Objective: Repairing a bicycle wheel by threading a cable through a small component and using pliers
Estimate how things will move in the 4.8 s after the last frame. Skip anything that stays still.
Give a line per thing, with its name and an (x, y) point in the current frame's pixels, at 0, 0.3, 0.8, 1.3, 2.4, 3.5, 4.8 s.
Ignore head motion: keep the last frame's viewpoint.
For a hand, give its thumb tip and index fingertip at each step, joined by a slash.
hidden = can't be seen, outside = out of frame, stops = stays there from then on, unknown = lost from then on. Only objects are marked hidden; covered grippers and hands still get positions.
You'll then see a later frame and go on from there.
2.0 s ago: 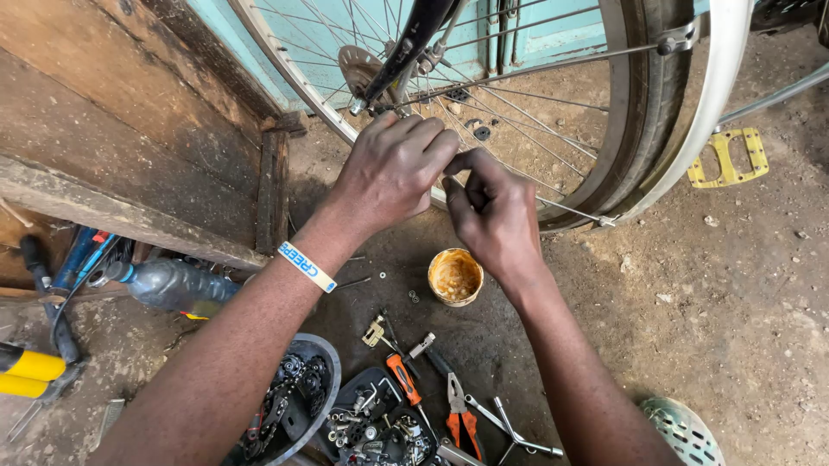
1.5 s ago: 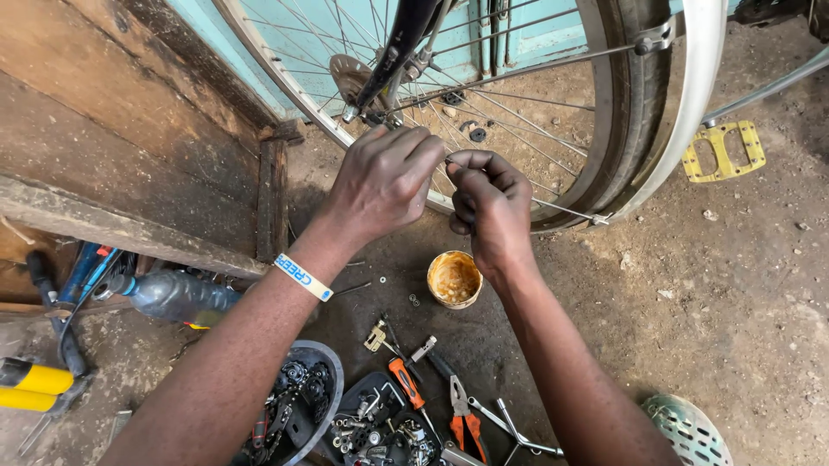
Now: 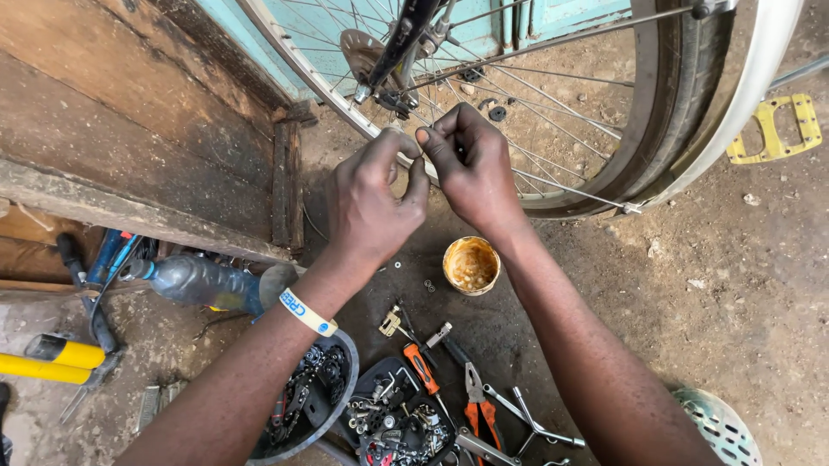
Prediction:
thin steel brake cable: (422, 127) (418, 133) (428, 135) (436, 103) (451, 102) (453, 104) (462, 100)
small metal cable end piece: hidden hidden (432, 157) (435, 148) (473, 131) hidden hidden
left hand: (412, 161)/(419, 149) (421, 157)/(425, 158) (435, 165)/(430, 168) (447, 106)/(457, 116) (460, 104)/(455, 118) (463, 107)/(460, 119) (476, 110)/(474, 121)
right hand: (422, 130)/(431, 139) (424, 130)/(432, 140) (429, 128)/(431, 141) (446, 145)/(445, 154) (476, 144)/(484, 133) (476, 148)/(477, 139) (493, 117)/(495, 118)

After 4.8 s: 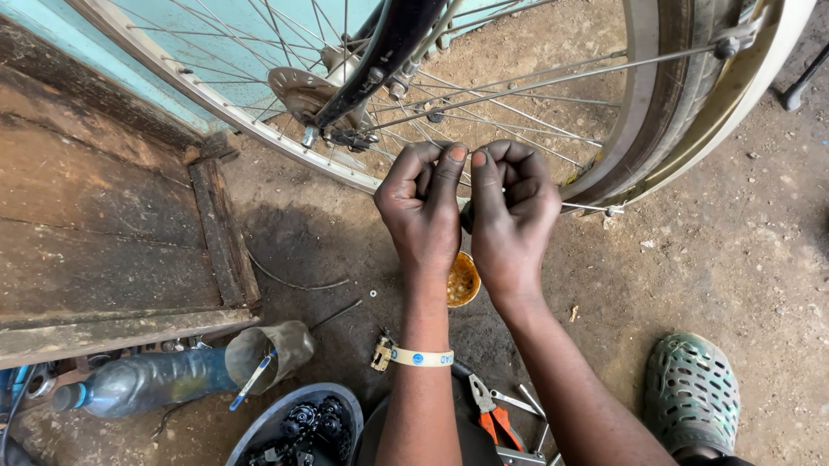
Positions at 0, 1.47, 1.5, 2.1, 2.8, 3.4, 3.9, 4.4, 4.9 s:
left hand: (459, 148)/(459, 161) (453, 152)/(459, 162) (453, 151)/(459, 162) (451, 151)/(456, 165) (442, 149)/(443, 165) (448, 151)/(458, 165) (447, 153)/(451, 171) (454, 149)/(458, 166) (451, 144)/(452, 172)
right hand: (480, 155)/(480, 153) (491, 170)/(477, 165) (492, 172)/(479, 166) (465, 176)/(476, 168) (457, 210)/(461, 212) (485, 175)/(473, 177) (481, 180)/(488, 165) (475, 181)/(477, 192) (484, 177)/(496, 163)

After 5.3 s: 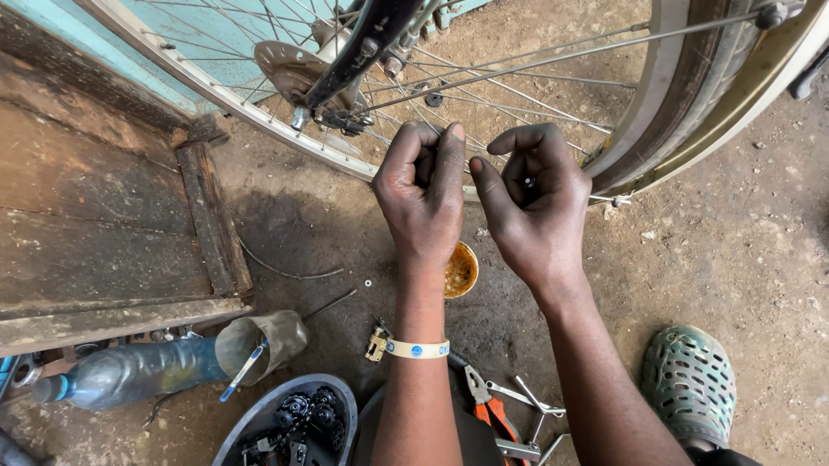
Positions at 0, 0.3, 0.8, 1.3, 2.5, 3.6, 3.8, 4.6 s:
small metal cable end piece: hidden hidden hidden hidden hidden (474, 144) (465, 154) (457, 174)
left hand: (452, 128)/(452, 161) (457, 125)/(455, 160) (464, 124)/(458, 153) (467, 125)/(461, 148) (458, 129)/(455, 146) (467, 131)/(467, 152) (459, 134)/(460, 156) (441, 144)/(449, 167)
right hand: (478, 162)/(491, 152) (479, 149)/(495, 147) (481, 143)/(479, 143) (480, 140)/(478, 139) (480, 142)/(491, 160) (470, 147)/(474, 146) (474, 157)/(478, 153) (468, 174)/(451, 181)

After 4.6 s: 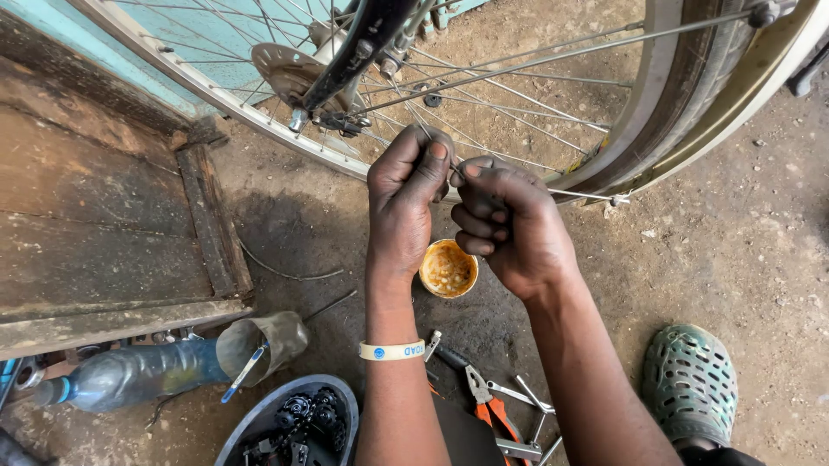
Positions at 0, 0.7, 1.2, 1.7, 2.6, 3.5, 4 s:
left hand: (442, 142)/(450, 165) (437, 147)/(435, 175) (431, 148)/(408, 187) (437, 143)/(437, 174) (438, 144)/(439, 175) (447, 142)/(446, 174) (447, 137)/(445, 171)
right hand: (469, 173)/(453, 180) (445, 194)/(443, 191) (460, 187)/(466, 190) (460, 179)/(457, 188) (456, 182)/(455, 182) (460, 202)/(456, 191) (459, 170)/(465, 168)

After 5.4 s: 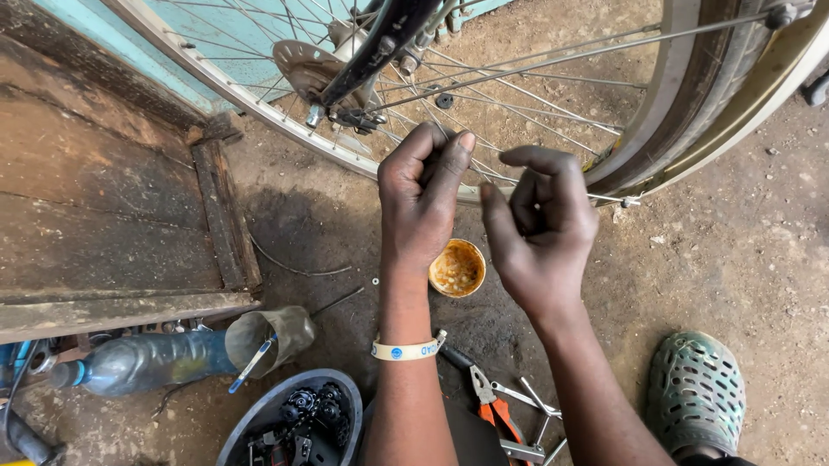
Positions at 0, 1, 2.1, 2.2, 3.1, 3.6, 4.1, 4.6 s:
thin steel brake cable: (444, 132) (443, 130) (450, 125) (451, 124) (454, 124) (461, 136) stops
left hand: (466, 139)/(463, 170) (461, 131)/(454, 167) (470, 127)/(468, 160) (472, 126)/(469, 159) (478, 129)/(474, 159) (489, 143)/(484, 153) (476, 140)/(471, 155) (485, 135)/(481, 152)
right hand: (484, 186)/(507, 155) (501, 181)/(495, 170) (491, 156)/(491, 162) (492, 152)/(492, 159) (497, 152)/(499, 152) (490, 160)/(493, 167) (490, 183)/(494, 185) (491, 154)/(499, 153)

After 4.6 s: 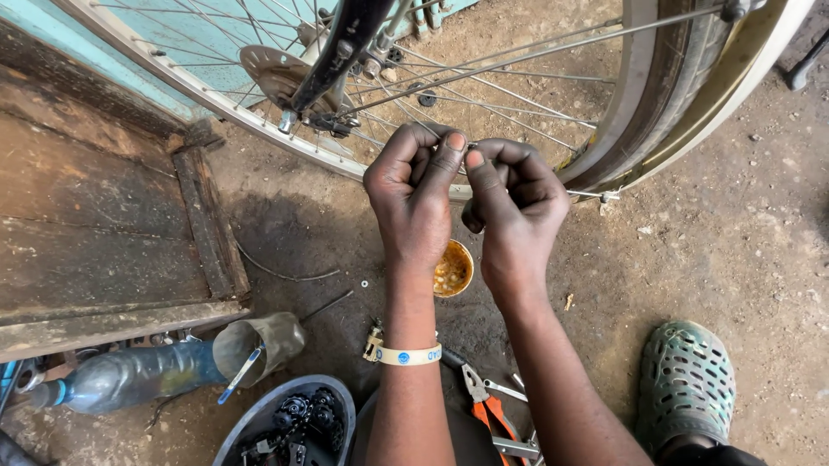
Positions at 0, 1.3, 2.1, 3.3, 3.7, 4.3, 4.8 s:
orange-handled pliers: (484, 401) (484, 401) (484, 401) (473, 411) (454, 397) (431, 275) (428, 252)
thin steel brake cable: (437, 135) (426, 137) (417, 139) (403, 145) (407, 144) (419, 134) (416, 133)
left hand: (459, 134)/(456, 152) (447, 137)/(446, 153) (434, 147)/(442, 159) (423, 156)/(426, 179) (434, 150)/(408, 193) (447, 139)/(433, 176) (439, 137)/(428, 172)
right hand: (468, 154)/(476, 151) (452, 150)/(455, 157) (497, 314)/(494, 299) (471, 410)/(494, 368) (464, 376)/(475, 350) (421, 273)/(468, 217) (448, 250)/(463, 225)

